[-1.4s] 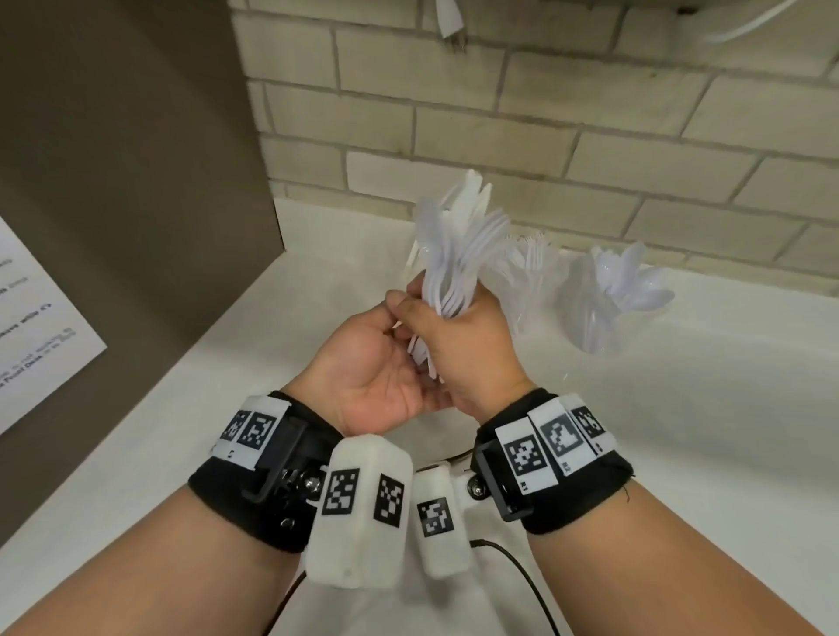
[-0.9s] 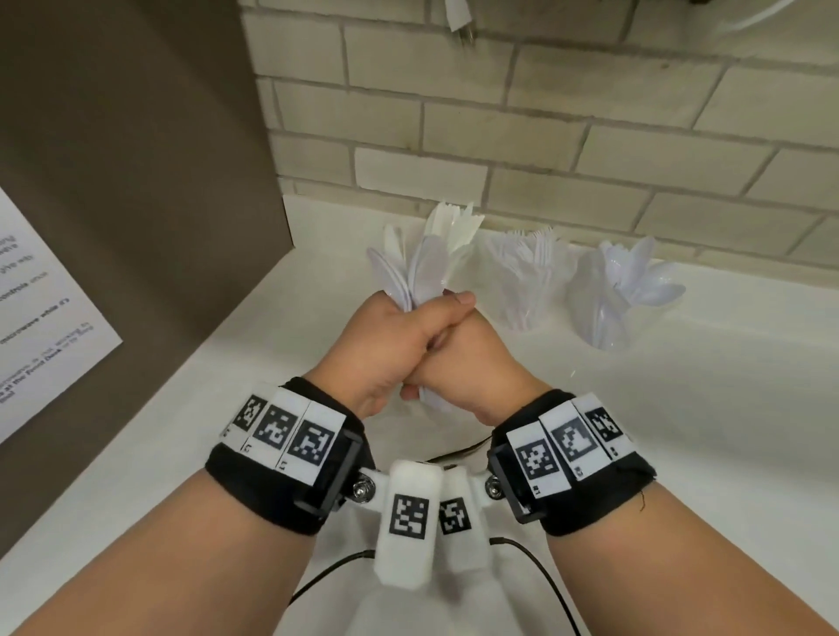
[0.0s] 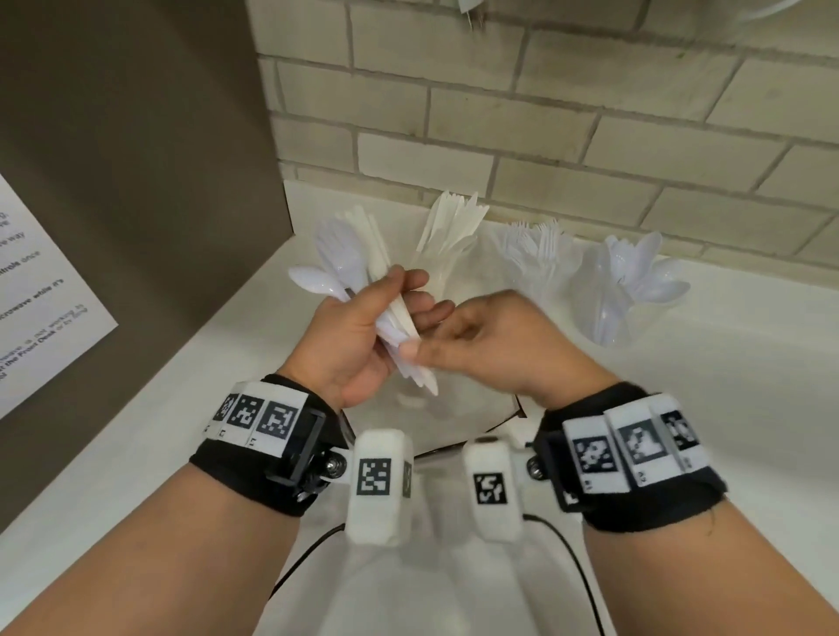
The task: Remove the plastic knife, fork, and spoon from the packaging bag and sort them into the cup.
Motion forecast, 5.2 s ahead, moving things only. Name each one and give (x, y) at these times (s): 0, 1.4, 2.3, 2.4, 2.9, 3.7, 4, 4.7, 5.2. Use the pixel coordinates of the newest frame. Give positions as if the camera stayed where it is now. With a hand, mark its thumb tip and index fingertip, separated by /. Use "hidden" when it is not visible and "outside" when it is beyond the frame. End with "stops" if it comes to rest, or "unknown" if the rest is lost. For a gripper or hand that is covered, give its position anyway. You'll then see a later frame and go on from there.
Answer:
bunch of translucent plastic spoons: (361, 291) (385, 323) (402, 320) (405, 320) (396, 315) (342, 290) (357, 292) (420, 300) (431, 315)
bunch of white plastic knives: (391, 291) (504, 297) (505, 297) (495, 309) (486, 298) (435, 205) (423, 216) hidden hidden
translucent plastic forks: hidden (394, 301) hidden hidden hidden hidden hidden hidden (454, 287)
left hand: (407, 271)/(430, 281) (431, 305)/(459, 314) (443, 309)/(446, 333) (446, 311)/(436, 318) (417, 308)/(420, 327) (359, 277)/(368, 296) (377, 278)/(384, 297) (436, 276)/(458, 297) (457, 309)/(474, 323)
right hand: (398, 348)/(429, 351) (523, 245)/(508, 253) (481, 235)/(483, 254) (446, 255)/(457, 269) (461, 266)/(454, 270) (424, 180)/(441, 155) (432, 177)/(435, 175) (438, 239)/(456, 239) (467, 277)/(455, 252)

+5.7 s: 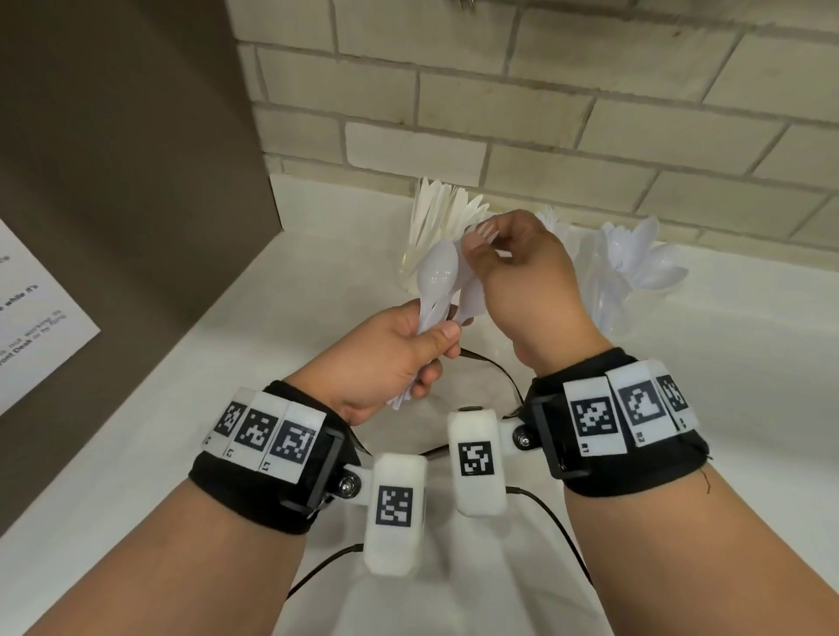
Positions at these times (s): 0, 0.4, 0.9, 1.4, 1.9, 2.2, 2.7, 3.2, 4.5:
bunch of translucent plastic spoons: (433, 304) (429, 305) (428, 304) (429, 302) (447, 310) (454, 317) (449, 319) (430, 307) (520, 265)
translucent plastic forks: (472, 282) (577, 199) (514, 265) (499, 280) (501, 251) (510, 239) (536, 213) (602, 157) hidden
left hand: (454, 325)/(462, 335) (439, 313)/(468, 317) (434, 308)/(458, 312) (436, 307)/(456, 309) (438, 323)/(454, 324) (443, 330)/(460, 319) (438, 331)/(454, 338) (427, 273)/(466, 313) (518, 289)/(518, 331)
right hand: (470, 234)/(475, 237) (585, 137)/(585, 146) (479, 258)/(483, 258) (462, 256)/(469, 250) (457, 253)/(462, 244) (471, 228)/(475, 234) (532, 212)/(526, 211) (601, 154)/(612, 124) (479, 256)/(515, 197)

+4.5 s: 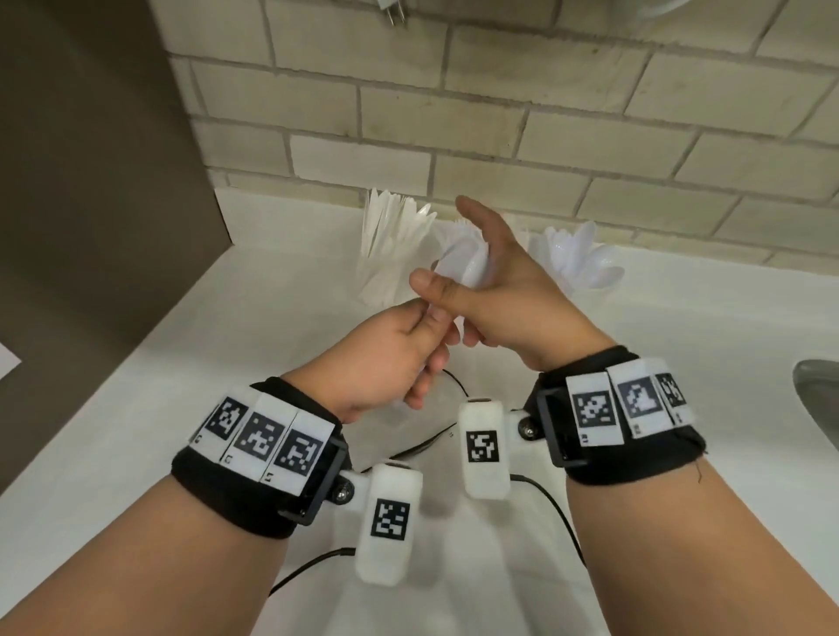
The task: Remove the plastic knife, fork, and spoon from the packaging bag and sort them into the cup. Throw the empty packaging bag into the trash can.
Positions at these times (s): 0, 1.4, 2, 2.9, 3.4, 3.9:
clear packaging bag with black rim: (426, 422) (426, 422) (460, 382) (426, 361) (426, 359) (430, 355)
left hand: (454, 296)/(460, 336) (450, 451)/(450, 363) (428, 393)/(416, 377) (350, 316)/(330, 289) (426, 348)/(422, 334) (402, 352)/(392, 316)
right hand: (414, 265)/(450, 207) (578, 245)/(590, 251) (530, 276)/(549, 267) (503, 324)/(496, 321) (449, 333)/(446, 345) (488, 346)/(503, 301)

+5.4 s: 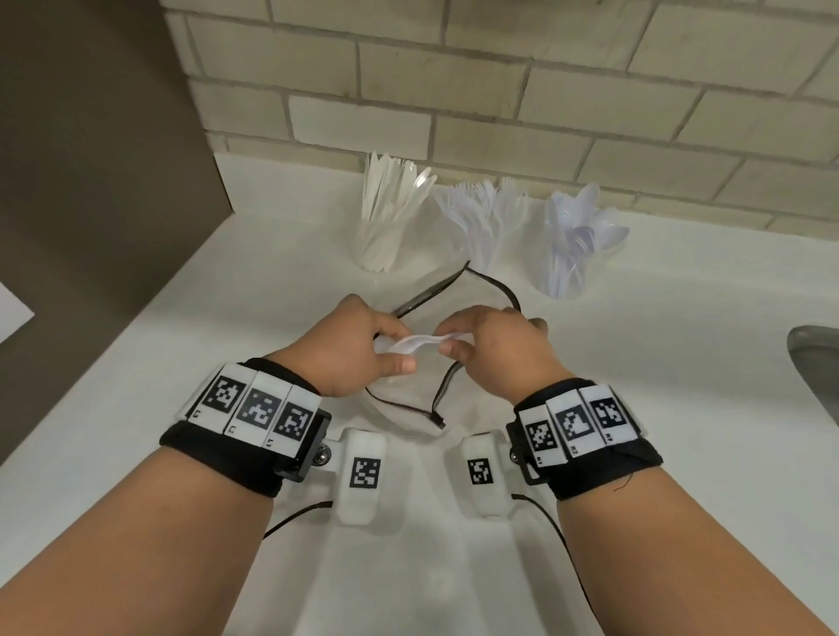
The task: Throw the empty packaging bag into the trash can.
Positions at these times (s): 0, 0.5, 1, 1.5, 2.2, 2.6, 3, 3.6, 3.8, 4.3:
clear packaging bag with black rim: (430, 361) (421, 337) (441, 337) (426, 278) (438, 306) (420, 297) (413, 333) (425, 311) (412, 330) (379, 478)
single translucent plastic spoon: (422, 342) (624, 179) (584, 220) hidden hidden hidden hidden hidden hidden hidden
left hand: (417, 360)/(418, 333) (375, 356)/(394, 325) (399, 354)/(418, 326) (370, 303)/(393, 264) (466, 337)/(437, 314) (383, 308)/(370, 317) (429, 377)/(428, 291) (416, 320)/(403, 277) (397, 345)/(400, 289) (399, 525)/(409, 450)
right hand: (442, 337)/(437, 336) (611, 178)/(622, 162) (601, 212)/(593, 208) (526, 246)/(551, 231) (431, 325)/(441, 331) (411, 359)/(482, 219) (422, 350)/(425, 332) (447, 325)/(476, 275) (441, 345)/(456, 319) (482, 589)/(354, 507)

